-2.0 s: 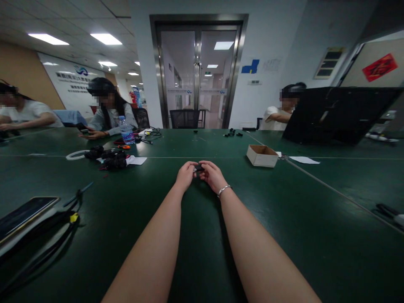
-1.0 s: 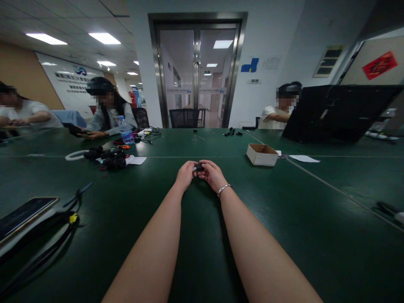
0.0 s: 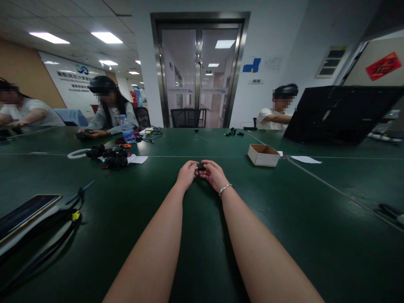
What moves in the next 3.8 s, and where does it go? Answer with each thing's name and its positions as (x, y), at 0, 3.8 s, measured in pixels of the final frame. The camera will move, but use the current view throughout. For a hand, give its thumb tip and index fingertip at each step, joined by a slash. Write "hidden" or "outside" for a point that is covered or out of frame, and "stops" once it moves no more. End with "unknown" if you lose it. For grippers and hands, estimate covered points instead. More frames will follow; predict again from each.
left hand: (195, 165)/(199, 164) (165, 206)/(165, 187)
right hand: (203, 166)/(203, 162) (196, 174)/(197, 170)

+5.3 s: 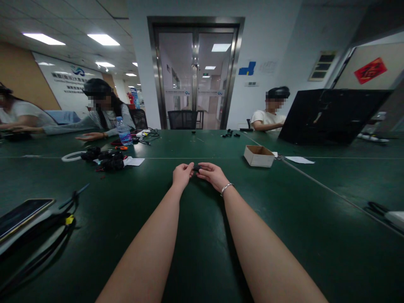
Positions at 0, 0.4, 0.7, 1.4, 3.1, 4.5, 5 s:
left hand: (193, 163)/(192, 169) (193, 162)/(192, 172) (194, 164)/(193, 169) (191, 166)/(195, 164) (199, 170)/(196, 173) unknown
right hand: (198, 171)/(199, 165) (198, 173)/(199, 165) (198, 169)/(199, 165) (200, 166)/(200, 165) (193, 181)/(199, 174) unknown

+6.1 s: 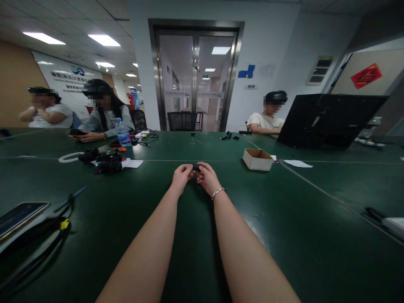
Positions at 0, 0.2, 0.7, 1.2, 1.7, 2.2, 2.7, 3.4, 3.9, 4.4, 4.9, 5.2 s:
left hand: (194, 164)/(191, 166) (193, 167)/(191, 165) (193, 166)/(191, 165) (190, 164)/(189, 169) (189, 163)/(188, 174) (186, 163)/(187, 175) (191, 164)/(189, 170) (193, 166)/(191, 171) (191, 165)/(189, 175) (185, 165)/(187, 177) (186, 163)/(190, 171) (191, 168)/(192, 167)

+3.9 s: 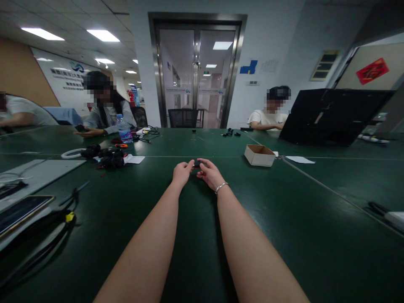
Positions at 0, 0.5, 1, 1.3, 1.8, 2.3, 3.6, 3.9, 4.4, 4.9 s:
left hand: (193, 160)/(191, 171) (187, 160)/(189, 173) (188, 159)/(192, 167) (193, 163)/(194, 163) (190, 158)/(192, 172) (191, 160)/(192, 167) (191, 158)/(194, 171) (195, 163)/(194, 165) (194, 160)/(193, 169) (188, 158)/(189, 173)

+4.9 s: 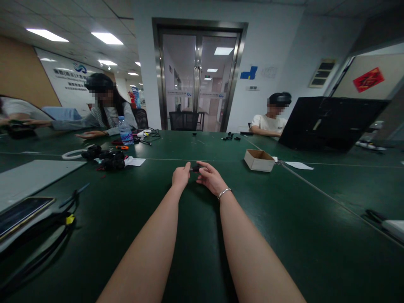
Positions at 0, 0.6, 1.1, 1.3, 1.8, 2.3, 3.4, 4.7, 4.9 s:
left hand: (189, 162)/(189, 176) (194, 164)/(193, 172) (197, 166)/(196, 165) (195, 166)/(194, 168) (192, 163)/(190, 175) (191, 162)/(191, 167) (194, 162)/(193, 171) (197, 166)/(194, 164) (199, 168)/(197, 165)
right hand: (198, 170)/(197, 162) (200, 164)/(201, 168) (203, 161)/(205, 169) (200, 163)/(201, 167) (198, 168)/(198, 162) (197, 170)/(198, 162) (200, 168)/(200, 162) (203, 162)/(205, 168) (204, 162)/(206, 167)

